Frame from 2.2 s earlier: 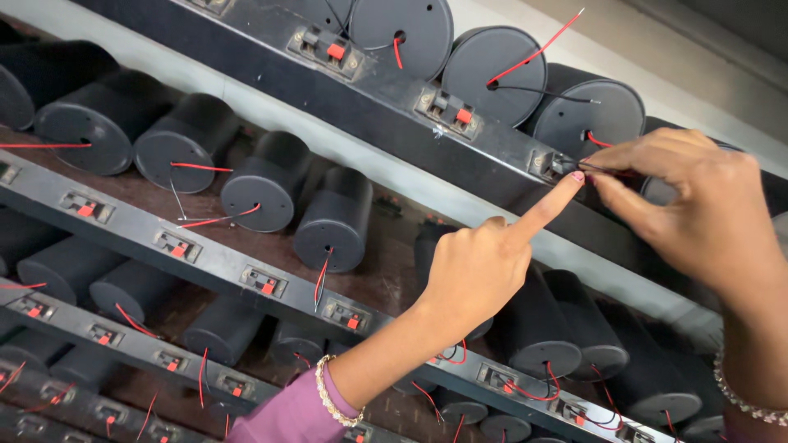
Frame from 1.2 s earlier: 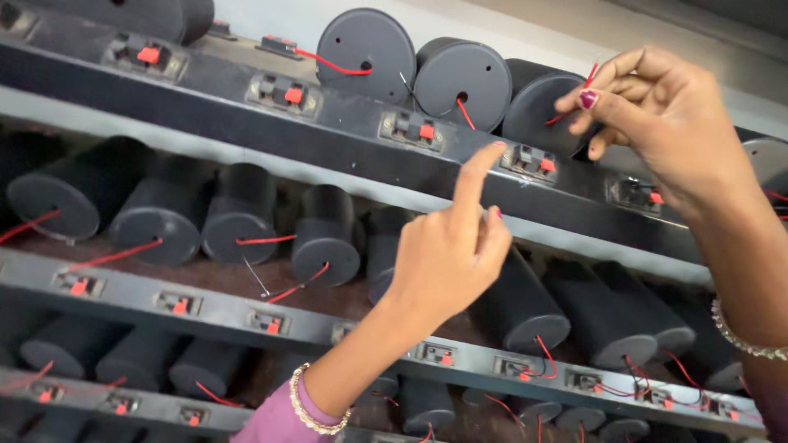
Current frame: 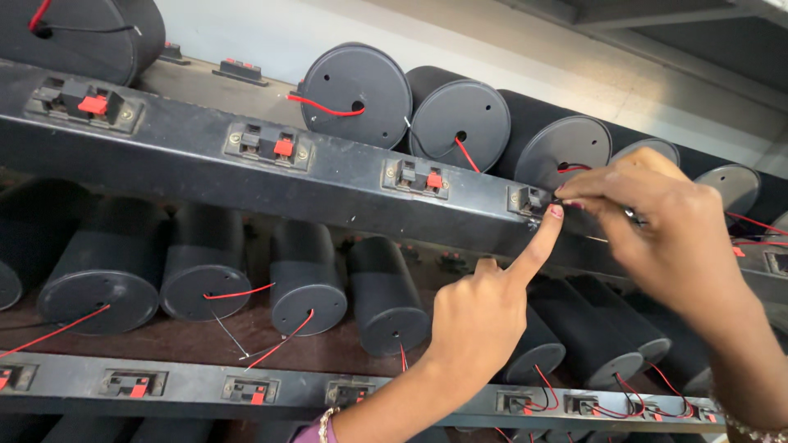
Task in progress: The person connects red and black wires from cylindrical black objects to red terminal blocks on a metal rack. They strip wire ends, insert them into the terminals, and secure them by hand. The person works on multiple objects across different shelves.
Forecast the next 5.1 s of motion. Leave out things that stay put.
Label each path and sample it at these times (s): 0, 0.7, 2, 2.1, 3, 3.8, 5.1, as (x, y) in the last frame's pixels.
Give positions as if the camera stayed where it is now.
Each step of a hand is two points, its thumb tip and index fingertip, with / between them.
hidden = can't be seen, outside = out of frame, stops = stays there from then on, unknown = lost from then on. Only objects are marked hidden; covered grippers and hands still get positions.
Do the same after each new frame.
black cylinder with red and black wires: (563, 158) (578, 169) (561, 156) (464, 196) stops
left hand: (509, 278)/(552, 210) (508, 296)/(536, 215) (490, 289)/(519, 211) (482, 302)/(501, 218) (384, 248)/(357, 170) (401, 236)/(410, 173) (380, 246)/(374, 167)
right hand: (589, 203)/(572, 185) (597, 210)/(580, 189) (564, 211)/(546, 189) (548, 192)/(510, 163) (454, 136)/(453, 129) (452, 182)/(451, 161) (450, 128)/(432, 112)

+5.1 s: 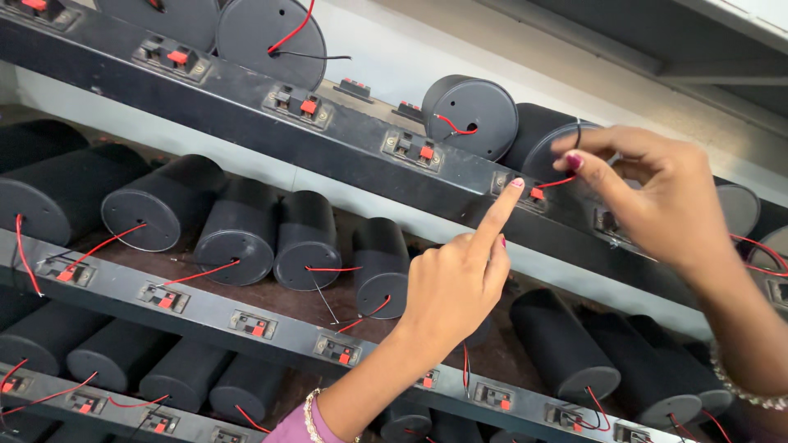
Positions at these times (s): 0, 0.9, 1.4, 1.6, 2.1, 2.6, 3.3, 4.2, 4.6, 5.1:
black cylinder with red and black wires: (474, 121) (474, 121) (468, 110) (470, 118) (452, 117) (426, 109) (404, 98) (440, 104) (466, 118) (481, 129)
left hand: (498, 243)/(513, 180) (498, 243)/(511, 178) (440, 267)/(428, 200) (414, 260)/(395, 194) (374, 196)/(382, 134) (365, 210)/(380, 140) (380, 214)/(399, 141) (395, 213)/(417, 148) (409, 219)/(429, 156) (409, 223)/(434, 161)
right hand: (579, 159)/(564, 145) (529, 183)/(529, 170) (456, 146)/(443, 127) (470, 128)/(460, 116) (423, 144)/(414, 123) (412, 150)/(409, 130) (458, 108)/(446, 101) (442, 144)/(435, 134) (459, 149)/(452, 141) (461, 153)/(459, 143)

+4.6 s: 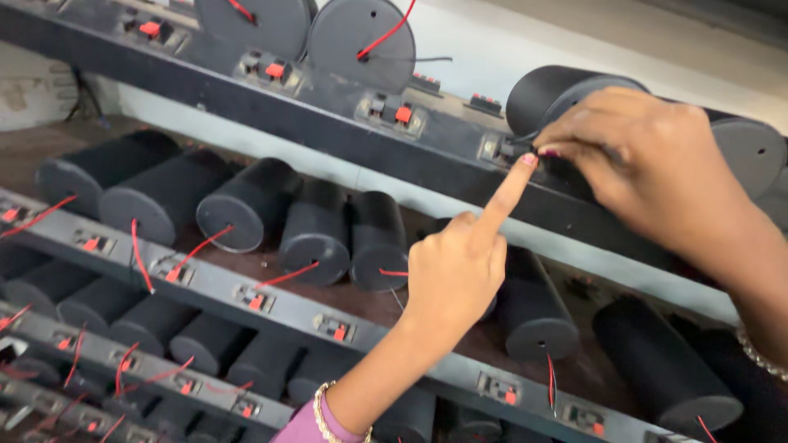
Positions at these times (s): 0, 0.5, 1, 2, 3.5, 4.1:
black cylinder with red and black wires: (593, 117) (621, 131) (522, 98) stops
black cylinder with red and black wires: (362, 47) (362, 47) (362, 47) (389, 59) (379, 55) (379, 53)
left hand: (491, 230)/(524, 160) (490, 234)/(530, 166) (433, 214)/(426, 131) (357, 196)/(357, 107) (359, 199)/(367, 109) (356, 199)/(363, 112)
right hand: (562, 150)/(553, 141) (563, 155)/(562, 142) (532, 110)/(521, 95) (414, 113)/(395, 94) (403, 106)/(379, 61) (418, 118)/(381, 73)

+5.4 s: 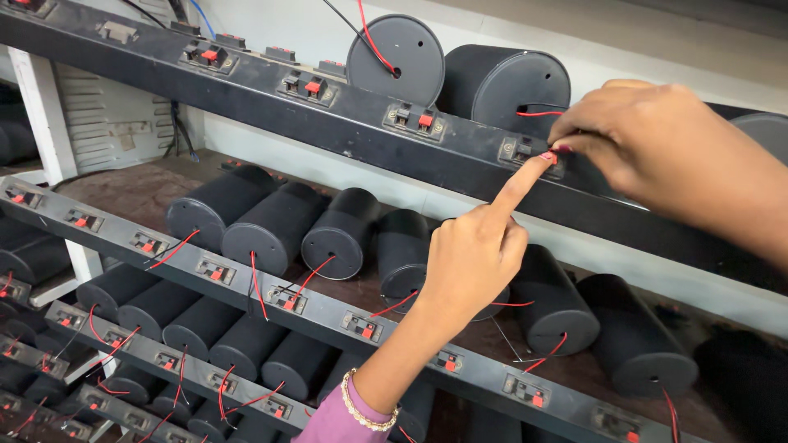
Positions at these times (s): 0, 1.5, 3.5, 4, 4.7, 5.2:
black cylinder with red and black wires: (395, 63) (395, 63) (376, 67) (377, 57) (406, 80) (409, 74)
left hand: (509, 226)/(536, 151) (495, 217)/(513, 146) (356, 179)/(323, 112) (357, 170)/(323, 105) (395, 172)/(380, 108) (393, 173)/(381, 107)
right hand: (576, 147)/(563, 138) (566, 144)/(537, 127) (297, 31)/(308, 27) (366, 79)/(367, 76) (413, 93)/(414, 88) (433, 88)/(433, 90)

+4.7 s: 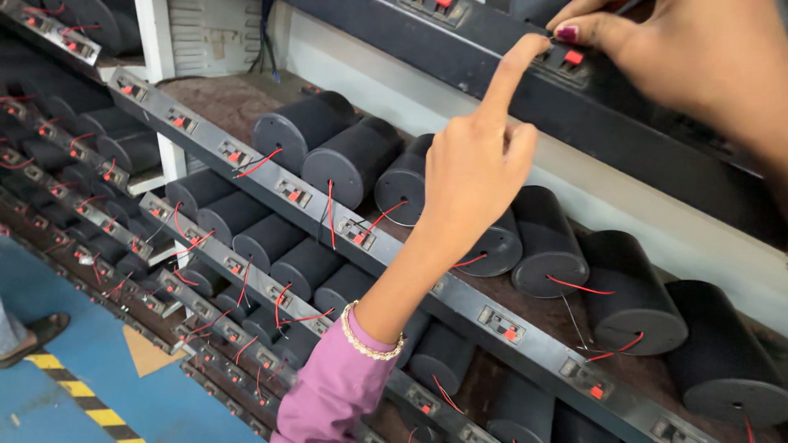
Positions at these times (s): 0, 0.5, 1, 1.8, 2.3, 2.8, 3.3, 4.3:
black cylinder with red and black wires: (560, 10) (548, 6) (542, 5) outside outside outside outside outside
left hand: (517, 126)/(527, 41) (511, 127)/(526, 41) (507, 129)/(520, 41) (501, 131)/(516, 38) (493, 135)/(511, 34) (487, 135)/(503, 45) (497, 146)/(526, 52) (508, 140)/(534, 44)
right hand: (569, 28)/(568, 22) (577, 28)/(574, 31) (558, 22)/(557, 26) (561, 14)/outside (553, 17)/outside (551, 18)/outside (592, 31)/(584, 19) (584, 8)/outside

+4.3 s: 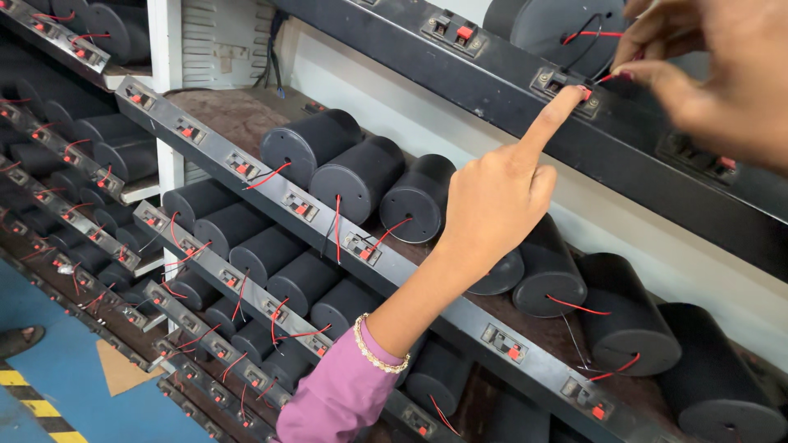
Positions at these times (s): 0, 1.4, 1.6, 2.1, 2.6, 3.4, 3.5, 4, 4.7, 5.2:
black cylinder with red and black wires: (569, 34) (571, 63) (613, 83) (613, 83) hidden hidden hidden hidden hidden hidden
black cylinder with red and black wires: (719, 391) (719, 391) (719, 391) (719, 391) (761, 435) outside outside outside outside outside
left hand: (535, 170)/(570, 86) (536, 171)/(572, 86) (507, 210)/(513, 186) (472, 408)/(482, 386) outside outside outside outside outside outside
right hand: (617, 57)/(632, 18) (612, 84)/(616, 86) (669, 121)/(667, 120) outside outside outside outside outside outside outside

